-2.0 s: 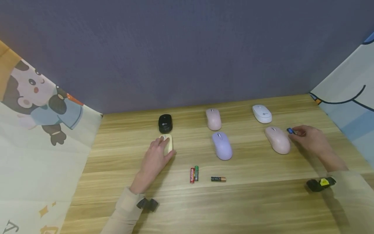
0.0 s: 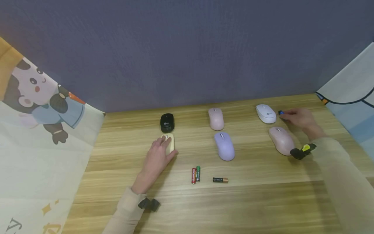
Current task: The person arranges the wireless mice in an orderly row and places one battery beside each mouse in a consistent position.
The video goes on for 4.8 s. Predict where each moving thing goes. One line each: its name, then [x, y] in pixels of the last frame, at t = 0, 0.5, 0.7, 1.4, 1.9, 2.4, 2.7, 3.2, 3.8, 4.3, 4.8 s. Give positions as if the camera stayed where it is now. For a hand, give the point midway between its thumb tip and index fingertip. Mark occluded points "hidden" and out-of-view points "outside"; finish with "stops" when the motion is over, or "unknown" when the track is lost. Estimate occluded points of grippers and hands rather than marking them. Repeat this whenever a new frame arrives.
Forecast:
right hand: [287, 114] [285, 115] [285, 115] [285, 114] [285, 114] [284, 114] [284, 115] [283, 114] [286, 113] [300, 111] [317, 112]

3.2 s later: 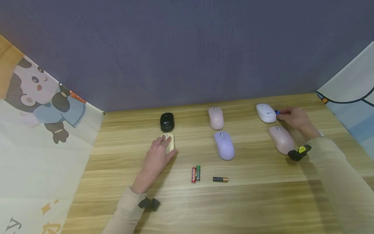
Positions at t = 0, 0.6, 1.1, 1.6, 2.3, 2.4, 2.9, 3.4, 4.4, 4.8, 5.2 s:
pale blue battery: hidden hidden hidden [317, 131] [317, 131] [317, 131] [315, 129] [315, 129] [315, 129] [310, 126] [302, 121]
right hand: [283, 114] [285, 112] [300, 110] [317, 111] [327, 123] [326, 124] [323, 129] [323, 130] [322, 131] [317, 127] [308, 122]

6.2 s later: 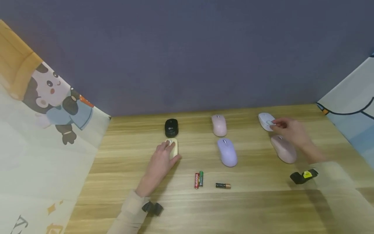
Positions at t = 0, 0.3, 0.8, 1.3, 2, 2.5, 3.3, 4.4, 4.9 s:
pale blue battery: [271, 124] [261, 123] [252, 127] [243, 128] [234, 128] [232, 127] stops
right hand: [275, 126] [266, 126] [256, 128] [247, 129] [237, 130] [235, 129] stops

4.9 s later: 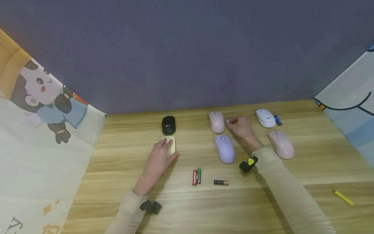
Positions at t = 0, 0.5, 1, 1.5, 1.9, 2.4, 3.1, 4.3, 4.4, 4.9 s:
left hand: [176, 148] [176, 148] [176, 148] [176, 148] [175, 148] [178, 151] [195, 173] [198, 180] stops
right hand: [231, 123] [231, 123] [231, 123] [234, 122] [238, 125] [247, 128] [264, 136] [277, 140] stops

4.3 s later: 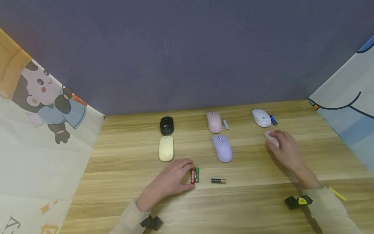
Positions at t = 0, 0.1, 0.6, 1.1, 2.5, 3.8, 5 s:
red battery: [193, 176] [193, 176] [193, 176] [193, 176] [189, 159] [180, 131] [179, 125]
left hand: [197, 178] [197, 178] [196, 179] [196, 179] [192, 162] [183, 133] [181, 126]

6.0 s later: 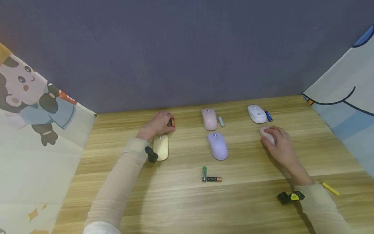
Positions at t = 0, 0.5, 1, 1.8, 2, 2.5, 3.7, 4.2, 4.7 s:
left hand: [175, 124] [176, 124] [180, 124] [179, 125] [179, 124] [179, 125] [191, 143] [197, 155] [203, 166]

